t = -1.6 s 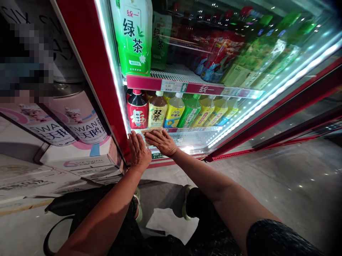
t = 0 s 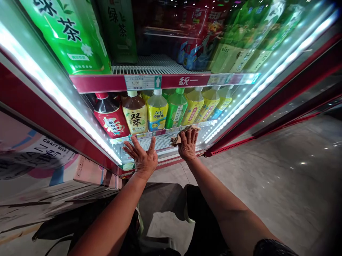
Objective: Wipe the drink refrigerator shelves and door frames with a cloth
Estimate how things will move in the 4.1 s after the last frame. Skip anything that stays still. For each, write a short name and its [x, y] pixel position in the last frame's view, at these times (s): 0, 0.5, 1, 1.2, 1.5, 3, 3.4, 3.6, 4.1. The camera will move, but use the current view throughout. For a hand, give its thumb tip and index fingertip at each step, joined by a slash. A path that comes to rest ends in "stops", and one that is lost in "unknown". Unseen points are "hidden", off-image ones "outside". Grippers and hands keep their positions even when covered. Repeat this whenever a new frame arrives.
brown wiping cloth: [184, 135] [192, 132] [199, 127] [199, 128] [202, 126] hidden [219, 132] [214, 130] hidden
left hand: [153, 150]/[154, 136] [160, 149]/[157, 135] [165, 148]/[171, 136] [169, 146]/[177, 133] [168, 145]/[177, 131] [170, 145]/[181, 132] [169, 147]/[181, 132] [169, 148]/[180, 132] [170, 150]/[177, 135]
right hand: [178, 140]/[181, 131] [187, 136]/[195, 126] [194, 134]/[202, 123] [194, 134]/[204, 124] [197, 131]/[212, 120] unknown

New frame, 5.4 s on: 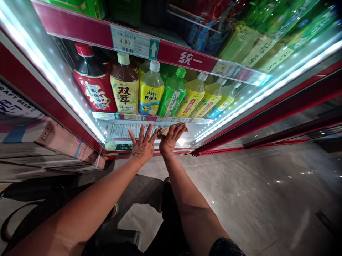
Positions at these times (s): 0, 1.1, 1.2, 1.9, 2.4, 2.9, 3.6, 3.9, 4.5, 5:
brown wiping cloth: [171, 130] [162, 127] [159, 127] [152, 129] [150, 123] [146, 121] [133, 123] [126, 123] [108, 123] [101, 123]
left hand: [150, 145]/[157, 129] [142, 146]/[142, 128] [142, 146]/[141, 128] [136, 145]/[134, 127] [129, 144]/[127, 127] [124, 145]/[123, 127] [120, 146]/[106, 128] [118, 147]/[104, 128] [111, 149]/[94, 128] [108, 151]/[96, 131]
right hand: [167, 134]/[177, 123] [157, 135]/[156, 123] [156, 135]/[153, 124] [146, 137]/[139, 127] [145, 136]/[137, 126] [139, 134]/[131, 124] [129, 136]/[117, 126] [120, 138]/[109, 129] [108, 138]/[95, 130] [104, 138]/[90, 132]

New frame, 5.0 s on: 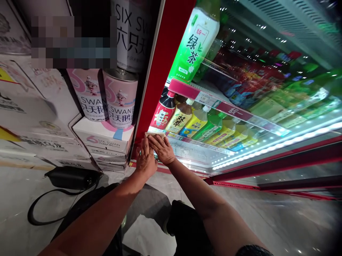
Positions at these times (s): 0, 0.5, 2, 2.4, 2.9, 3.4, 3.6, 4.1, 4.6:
brown wiping cloth: [156, 135] [155, 133] [170, 143] [176, 143] [180, 148] [184, 150] [190, 151] [193, 152] [194, 151]
left hand: [154, 158]/[151, 140] [153, 159]/[147, 142] [157, 153]/[146, 138] [164, 155]/[158, 137] stops
right hand: [154, 147]/[147, 140] [153, 147]/[146, 140] [170, 152]/[164, 146] [176, 153]/[169, 148] [181, 156]/[173, 152] [186, 158]/[178, 154] [190, 157]/[181, 152] [186, 156]/[190, 150] [191, 148]/[201, 148]

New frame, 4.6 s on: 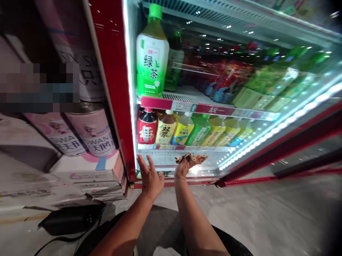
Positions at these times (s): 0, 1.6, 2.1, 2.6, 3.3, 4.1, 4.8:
brown wiping cloth: [191, 159] hidden [232, 160] [234, 162] [232, 162] [222, 161] [214, 166]
left hand: [159, 171]/[148, 155] [165, 169]/[156, 153] [164, 170]/[159, 155] [165, 173]/[160, 156] [163, 175]/[159, 157] [162, 179]/[159, 162] [161, 180]/[165, 164]

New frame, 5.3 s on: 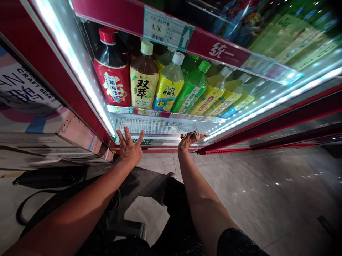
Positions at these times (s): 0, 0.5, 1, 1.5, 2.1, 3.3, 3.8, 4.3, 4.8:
brown wiping cloth: [192, 136] [186, 134] [180, 132] [166, 133] [157, 130] [123, 132] [119, 136] [140, 139] [156, 139]
left hand: [139, 148]/[143, 131] [140, 149]/[143, 131] [141, 148]/[143, 131] [140, 147]/[142, 131] [134, 149]/[138, 134] [125, 156]/[115, 141] [125, 153]/[114, 140] [130, 153]/[122, 139] [133, 152]/[126, 135]
right hand: [191, 134]/[204, 134] [178, 134]/[192, 130] [173, 138]/[173, 131] [163, 141]/[156, 136] [154, 140]/[145, 134] [125, 142]/[111, 137] [126, 146]/[115, 142] [144, 145]/[132, 144] [157, 150]/[149, 147]

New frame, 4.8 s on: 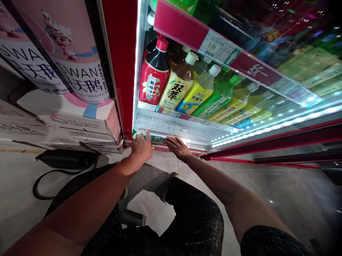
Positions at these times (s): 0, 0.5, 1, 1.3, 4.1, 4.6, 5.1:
brown wiping cloth: [171, 138] [182, 141] [187, 143] [192, 142] hidden hidden [150, 124]
left hand: [152, 147]/[146, 131] [156, 139]/[141, 131] [158, 141]/[140, 128] [160, 141]/[142, 128] [148, 152]/[147, 133] [149, 149]/[147, 133] [143, 139]/[145, 122]
right hand: [171, 149]/[164, 145] [181, 133]/[180, 132] [185, 143]/[201, 142] [187, 144]/[203, 142] unknown

